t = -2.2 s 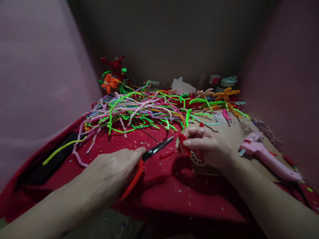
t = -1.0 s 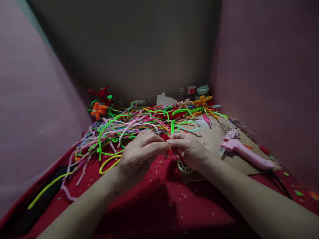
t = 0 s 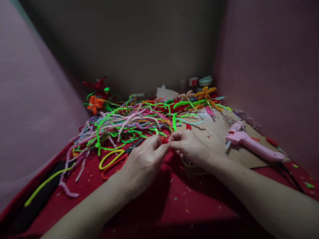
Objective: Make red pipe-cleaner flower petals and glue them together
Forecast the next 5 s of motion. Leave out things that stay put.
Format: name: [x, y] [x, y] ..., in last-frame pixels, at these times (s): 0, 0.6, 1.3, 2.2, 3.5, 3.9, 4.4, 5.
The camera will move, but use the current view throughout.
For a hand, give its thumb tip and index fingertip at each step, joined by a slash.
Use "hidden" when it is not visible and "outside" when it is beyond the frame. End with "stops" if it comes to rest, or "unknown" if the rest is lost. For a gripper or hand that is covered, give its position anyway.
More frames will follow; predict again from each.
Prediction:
left hand: [162, 153]/[165, 155] [162, 148]/[162, 157] [162, 149]/[162, 158] [163, 139]/[159, 144] [164, 147]/[158, 153] [169, 154]/[166, 159] [169, 150]/[167, 153] [171, 151]/[166, 141]
right hand: [169, 146]/[171, 147] [167, 146]/[171, 148] [165, 147]/[167, 151] [166, 140]/[166, 143] [172, 146]/[175, 148] [171, 143]/[172, 147] [166, 142]/[171, 151] [166, 140]/[170, 147]

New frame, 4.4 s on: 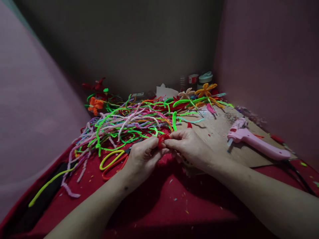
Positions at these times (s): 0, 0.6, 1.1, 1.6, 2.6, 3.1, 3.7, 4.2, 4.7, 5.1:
red pipe-cleaner flower piece: [162, 141] [165, 138] [167, 136] [166, 139] [165, 137] [159, 130] [161, 132] [162, 134] [163, 136] [163, 143]
left hand: [168, 150]/[166, 153] [169, 151]/[164, 140] [167, 149]/[169, 143] [163, 148]/[165, 157] [165, 144]/[165, 150] [154, 134]/[155, 139] [160, 142]/[160, 146] [162, 141]/[161, 134] [162, 141]/[161, 144] [165, 142]/[161, 147]
right hand: [165, 142]/[169, 151] [164, 140]/[168, 147] [167, 135]/[170, 139] [164, 137]/[166, 140] [165, 134]/[167, 139] [158, 145]/[169, 157] [164, 134]/[170, 134] [163, 138]/[166, 141] [165, 132]/[165, 134] [162, 134]/[167, 137]

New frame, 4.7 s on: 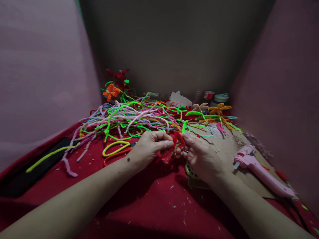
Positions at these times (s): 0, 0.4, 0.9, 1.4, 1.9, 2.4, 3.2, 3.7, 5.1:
red pipe-cleaner flower piece: [177, 140] [176, 147] [175, 147] [176, 141] [177, 141] [176, 142] [173, 144] [174, 148] [179, 141]
left hand: [175, 144]/[173, 147] [177, 146]/[172, 150] [174, 146]/[171, 150] [176, 144]/[173, 149] [173, 145]/[173, 148] [177, 149]/[178, 154] [173, 148]/[173, 144] [176, 144]/[179, 144] [178, 144]/[173, 149]
right hand: [182, 137]/[180, 138] [180, 138]/[181, 142] [177, 144]/[178, 142] [177, 147]/[175, 139] [177, 144]/[176, 139] [177, 148]/[178, 145] [173, 148]/[175, 151] [174, 150]/[175, 153] [175, 145]/[182, 152]

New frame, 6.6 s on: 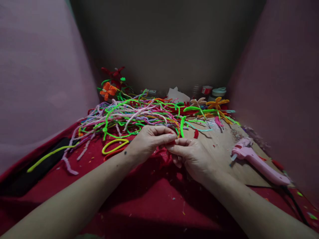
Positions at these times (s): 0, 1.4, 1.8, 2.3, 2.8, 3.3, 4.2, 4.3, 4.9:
red pipe-cleaner flower piece: [170, 145] [175, 138] [171, 140] [171, 142] [171, 142] [171, 142] [169, 146] [171, 143] [172, 138]
left hand: [176, 136]/[176, 141] [172, 136]/[170, 141] [172, 138]/[167, 143] [170, 137]/[168, 143] [172, 136]/[169, 142] [172, 140]/[170, 142] [169, 139]/[170, 141] [170, 136]/[169, 140] [172, 139]/[170, 140]
right hand: [167, 147]/[171, 152] [171, 141]/[175, 146] [170, 145]/[174, 149] [169, 146]/[172, 149] [170, 144]/[172, 144] [167, 147]/[168, 151] [165, 150]/[168, 156] [167, 146]/[169, 153] [167, 145]/[172, 150]

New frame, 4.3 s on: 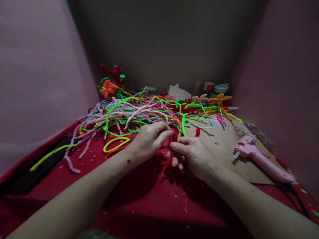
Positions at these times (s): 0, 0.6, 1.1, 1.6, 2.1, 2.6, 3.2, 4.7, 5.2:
red pipe-cleaner flower piece: [172, 141] [173, 136] [177, 131] [178, 132] [173, 135] [171, 137] [168, 148] [180, 131] [180, 132]
left hand: [172, 134]/[170, 138] [174, 137]/[172, 138] [173, 138]/[172, 137] [164, 140]/[171, 144] [169, 135]/[171, 136] [176, 139]/[179, 138] [172, 137]/[172, 142] [181, 140]/[178, 144] [176, 138]/[174, 142]
right hand: [169, 144]/[171, 151] [169, 143]/[174, 148] [173, 134]/[176, 140] [172, 135]/[176, 144] [167, 140]/[171, 147] [164, 144]/[167, 151] [165, 145]/[168, 153] [177, 130]/[177, 133] [177, 132]/[178, 136]

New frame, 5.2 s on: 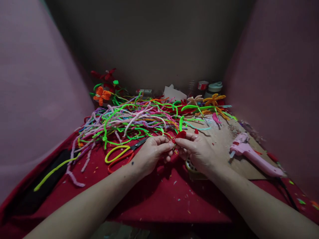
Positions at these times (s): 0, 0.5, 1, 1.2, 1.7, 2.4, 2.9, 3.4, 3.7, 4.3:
red pipe-cleaner flower piece: [178, 139] [178, 139] [179, 139] [179, 140] [179, 140] [179, 140] [179, 140] [181, 140] [182, 137] [185, 134]
left hand: [175, 145]/[173, 149] [176, 144]/[175, 144] [171, 147]/[176, 147] [174, 144]/[173, 150] [173, 150]/[172, 149] [173, 151]/[171, 159] [176, 148]/[176, 158] [178, 149]/[175, 158] [175, 147]/[175, 156] [172, 147]/[172, 150]
right hand: [176, 140]/[177, 142] [175, 143]/[175, 147] [174, 143]/[178, 144] [174, 144]/[175, 146] [174, 145]/[179, 148] [175, 143]/[176, 148] [181, 132]/[183, 144] [183, 131]/[184, 141] [178, 136]/[180, 144] [180, 133]/[184, 144]

